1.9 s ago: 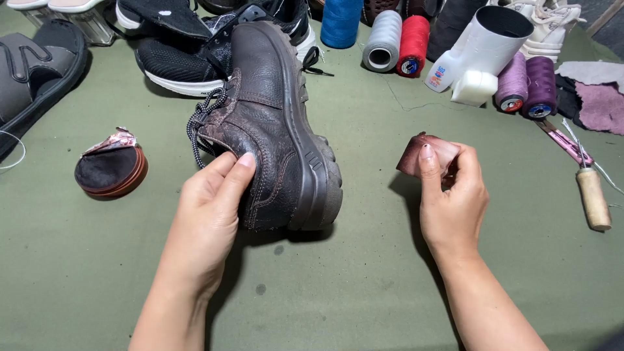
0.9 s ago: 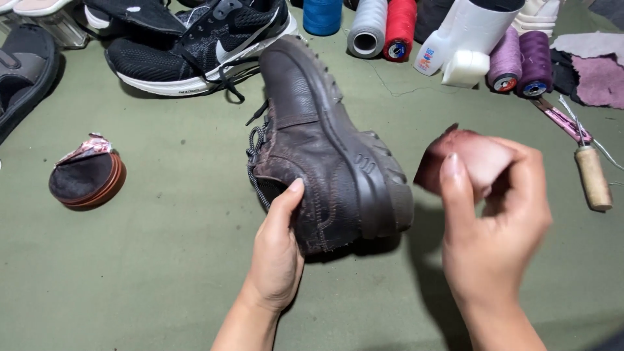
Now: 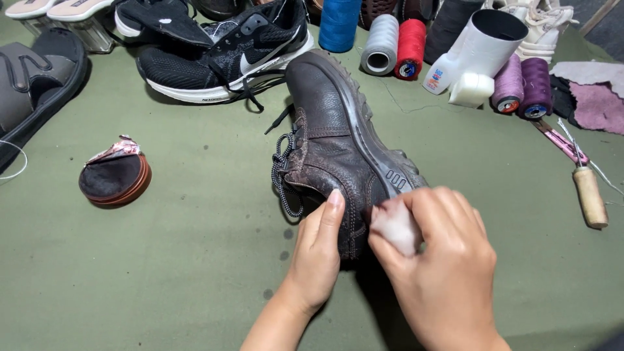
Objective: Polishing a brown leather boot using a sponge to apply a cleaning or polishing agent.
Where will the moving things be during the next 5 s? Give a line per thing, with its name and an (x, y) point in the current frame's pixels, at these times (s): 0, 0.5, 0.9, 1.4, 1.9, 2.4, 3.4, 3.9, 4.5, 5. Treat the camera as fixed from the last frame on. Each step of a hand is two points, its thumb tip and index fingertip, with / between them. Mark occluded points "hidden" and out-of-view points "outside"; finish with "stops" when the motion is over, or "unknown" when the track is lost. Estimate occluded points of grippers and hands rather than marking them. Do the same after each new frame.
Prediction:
brown leather boot: (336, 156) (336, 154) (336, 151) (336, 152) (334, 153) (334, 153) (349, 151) stops
polish-stained white sponge: (395, 224) (399, 220) (399, 189) (389, 190) (390, 191) (393, 206) (398, 204) stops
left hand: (337, 196)/(357, 220) (339, 195)/(333, 230) (339, 194)/(342, 226) (337, 195)/(359, 218) (336, 195)/(353, 222) (338, 195)/(361, 214) (243, 180)/(259, 180) unknown
right hand: (375, 220)/(393, 220) (381, 216)/(402, 217) (385, 192)/(405, 193) (381, 196)/(396, 193) (379, 199)/(396, 195) (380, 212)/(401, 209) (385, 190)/(398, 187) stops

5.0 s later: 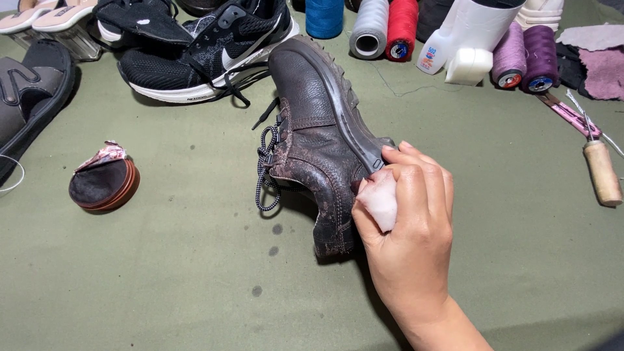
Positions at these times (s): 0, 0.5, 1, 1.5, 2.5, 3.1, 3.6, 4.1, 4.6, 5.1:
brown leather boot: (322, 146) (320, 145) (316, 149) (312, 159) (320, 159) (317, 160) (317, 159) (318, 158) stops
polish-stained white sponge: (378, 199) (377, 197) (384, 199) (358, 266) (349, 278) (344, 272) (346, 273) (347, 278) (353, 271) (349, 264)
right hand: (364, 189)/(377, 182) (364, 188)/(376, 182) (364, 186)/(377, 181) (332, 254)/(354, 237) (333, 252)/(346, 255) (328, 259)/(338, 244) (330, 255)/(340, 247) (332, 253)/(344, 254) (336, 258)/(350, 245) (327, 268)/(355, 239)

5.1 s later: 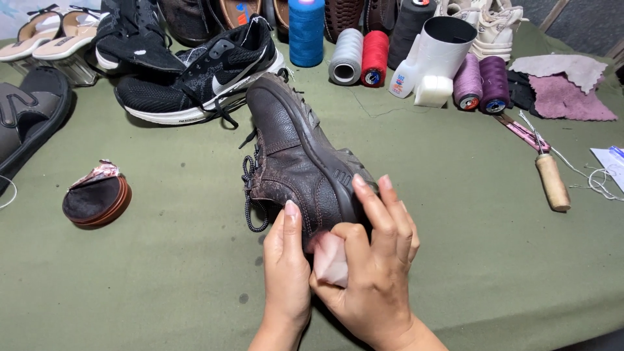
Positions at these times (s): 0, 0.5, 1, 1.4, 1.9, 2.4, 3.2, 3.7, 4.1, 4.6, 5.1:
polish-stained white sponge: (329, 256) (330, 265) (333, 266) (332, 265) (341, 250) (344, 249) (344, 250) (347, 253) (350, 261) (331, 271) (319, 272)
round shoe polish tin: (97, 199) (97, 199) (97, 199) (97, 199) (97, 199) (97, 199) (96, 210) (247, 247) (281, 247) (295, 243) (298, 239)
left hand: (290, 207)/(315, 215) (290, 207)/(319, 210) (290, 208)/(319, 206) (290, 210)/(318, 207) (175, 201)/(170, 200) (139, 202)/(39, 193) (143, 212)/(31, 210) (296, 252)/(174, 227) (316, 265)/(224, 227) (315, 262)/(263, 239) (308, 295)/(274, 243)
right hand: (309, 260)/(334, 235) (318, 246)/(331, 246) (319, 245)/(332, 249) (321, 244)/(334, 250) (322, 244)/(346, 224) (326, 248)/(350, 224) (327, 247)/(351, 222) (321, 262)/(357, 222) (345, 258)/(384, 248) (318, 288)/(360, 259) (314, 310)/(325, 243)

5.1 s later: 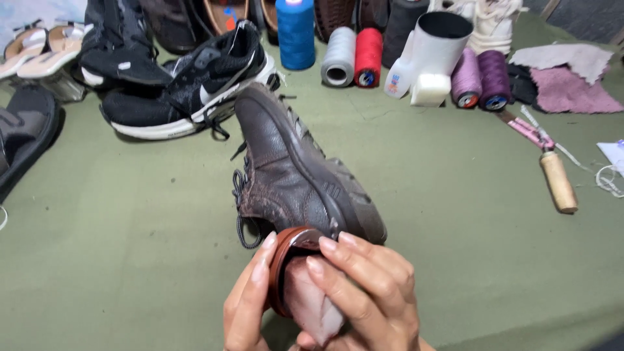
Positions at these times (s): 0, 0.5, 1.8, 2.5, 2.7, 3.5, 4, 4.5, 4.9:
brown leather boot: (297, 177) (297, 177) (302, 183) (301, 179) (301, 179) (309, 151) (261, 130) (260, 127) (248, 114)
polish-stained white sponge: (312, 297) (321, 301) (413, 224) (421, 213) (419, 215) (418, 221) (393, 215) (344, 136) (312, 122)
round shoe polish tin: (291, 261) (304, 259) (67, 184) stops
left hand: (300, 326)/(264, 268) (309, 347)/(289, 277) (259, 214)/(253, 217) (209, 143)/(201, 125) (208, 130)/(197, 120) (315, 166)/(313, 173) (264, 151)/(264, 140) (241, 150)/(257, 165) (234, 151)/(263, 159)
right hand: (307, 340)/(319, 266) outside/(327, 258) (444, 230)/(423, 203) (454, 217)/(420, 194) (455, 218)/(415, 196) (464, 217)/(404, 204) (424, 213)/(395, 198) (351, 136)/(363, 118) (317, 121)/(328, 105)

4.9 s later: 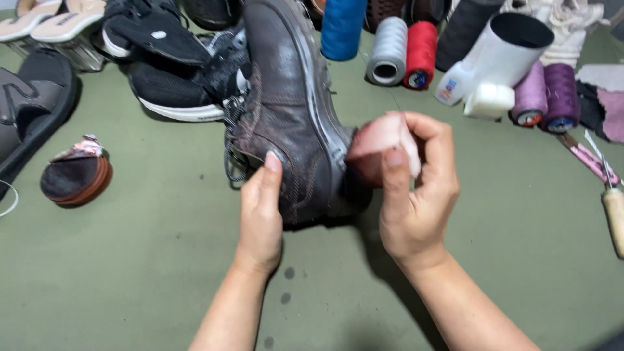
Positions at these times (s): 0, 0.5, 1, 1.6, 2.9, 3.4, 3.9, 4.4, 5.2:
polish-stained white sponge: (382, 148) (374, 190) (328, 184) (297, 183) (305, 165) (299, 190) (291, 224) (282, 227) (297, 175)
left hand: (273, 159)/(301, 169) (276, 164)/(270, 197) (259, 156)/(287, 175) (261, 156)/(286, 178) (254, 158)/(281, 179) (248, 158)/(270, 190) (233, 157)/(267, 181) (230, 157)/(276, 168) (230, 158)/(277, 171)
right hand: (397, 154)/(399, 127) (376, 211)/(397, 165) (310, 188)/(325, 157) (290, 179)/(296, 164) (287, 164)/(303, 144) (280, 178)/(296, 167) (283, 206)/(290, 196) (274, 209)/(284, 198) (280, 168)/(296, 154)

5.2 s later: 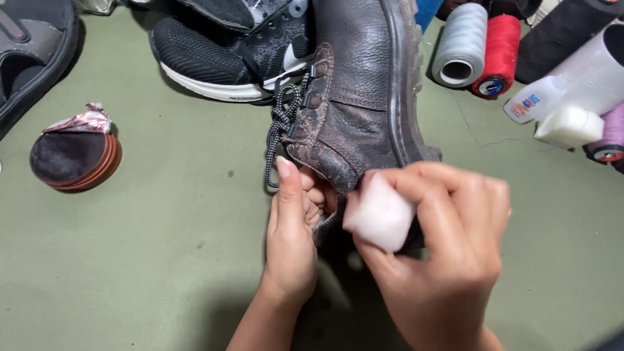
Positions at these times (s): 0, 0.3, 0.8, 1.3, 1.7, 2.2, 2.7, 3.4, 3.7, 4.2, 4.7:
brown leather boot: (359, 119) (362, 121) (361, 122) (360, 121) (360, 121) (360, 117) (363, 115) (363, 139) (365, 140) (363, 138) (360, 135)
polish-stained white sponge: (378, 212) (370, 264) (369, 264) (364, 261) (374, 221) (391, 166) (393, 196) (398, 193) (401, 190) (403, 190) (407, 188)
left hand: (281, 166)/(336, 189) (281, 165)/(331, 184) (291, 166)/(318, 194) (295, 164)/(315, 198) (299, 172)/(323, 201) (303, 171)/(330, 200) (311, 170)/(352, 175) (331, 179)/(359, 145) (333, 179)/(362, 146) (332, 177)/(364, 150) (329, 176)/(363, 165)
right hand: (354, 197)/(381, 184) (350, 234)/(366, 228) (346, 244)/(365, 231) (343, 243)/(363, 229) (351, 200)/(377, 192) (364, 161)/(396, 147) (371, 174)/(398, 171) (370, 183)/(402, 179) (371, 188)/(402, 178) (371, 187)/(401, 177) (377, 186)/(404, 177)

